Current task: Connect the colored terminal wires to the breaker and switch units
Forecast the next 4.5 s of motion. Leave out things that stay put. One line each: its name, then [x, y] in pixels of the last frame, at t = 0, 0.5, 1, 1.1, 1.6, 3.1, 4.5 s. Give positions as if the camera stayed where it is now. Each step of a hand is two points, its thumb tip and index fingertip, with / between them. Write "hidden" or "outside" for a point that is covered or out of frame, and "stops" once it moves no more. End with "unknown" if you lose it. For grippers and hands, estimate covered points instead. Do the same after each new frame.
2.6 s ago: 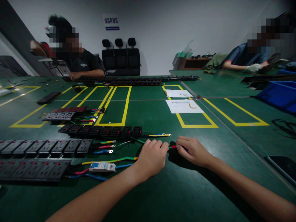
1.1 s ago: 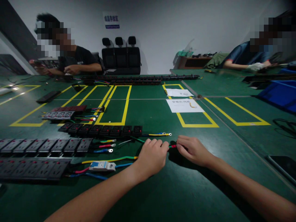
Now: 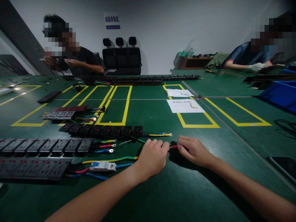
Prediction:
left hand: [166, 150]/[165, 150] [166, 149]/[166, 150] [166, 149]/[166, 150] [166, 150]/[166, 150] [166, 150]/[166, 151] [167, 150]/[166, 150] [128, 141]/[134, 129]
right hand: [178, 145]/[181, 153] [178, 145]/[181, 153] [177, 145]/[181, 152] [177, 145]/[181, 152] [177, 145]/[182, 152] [177, 146]/[181, 153] [172, 152]/[178, 153]

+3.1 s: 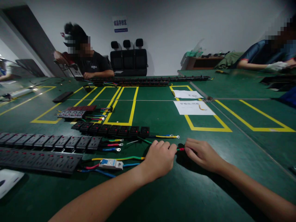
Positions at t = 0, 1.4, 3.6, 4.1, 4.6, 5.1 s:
long black socket strip with green and yellow wires: [112, 130] [109, 132] hidden [53, 129] stops
short black socket module with colored wires: [72, 114] [72, 114] [72, 114] [72, 115] [72, 116] [101, 115]
left hand: [174, 152]/[173, 152] [135, 141]/[141, 129] unknown
right hand: [184, 148]/[188, 156] [179, 154]/[185, 155] [178, 152]/[176, 153] [177, 150]/[177, 152] stops

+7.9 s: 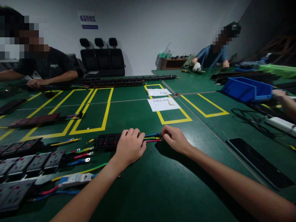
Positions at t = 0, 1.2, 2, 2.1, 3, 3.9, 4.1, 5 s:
right hand: [165, 135]/[163, 137] [161, 137]/[161, 142] stops

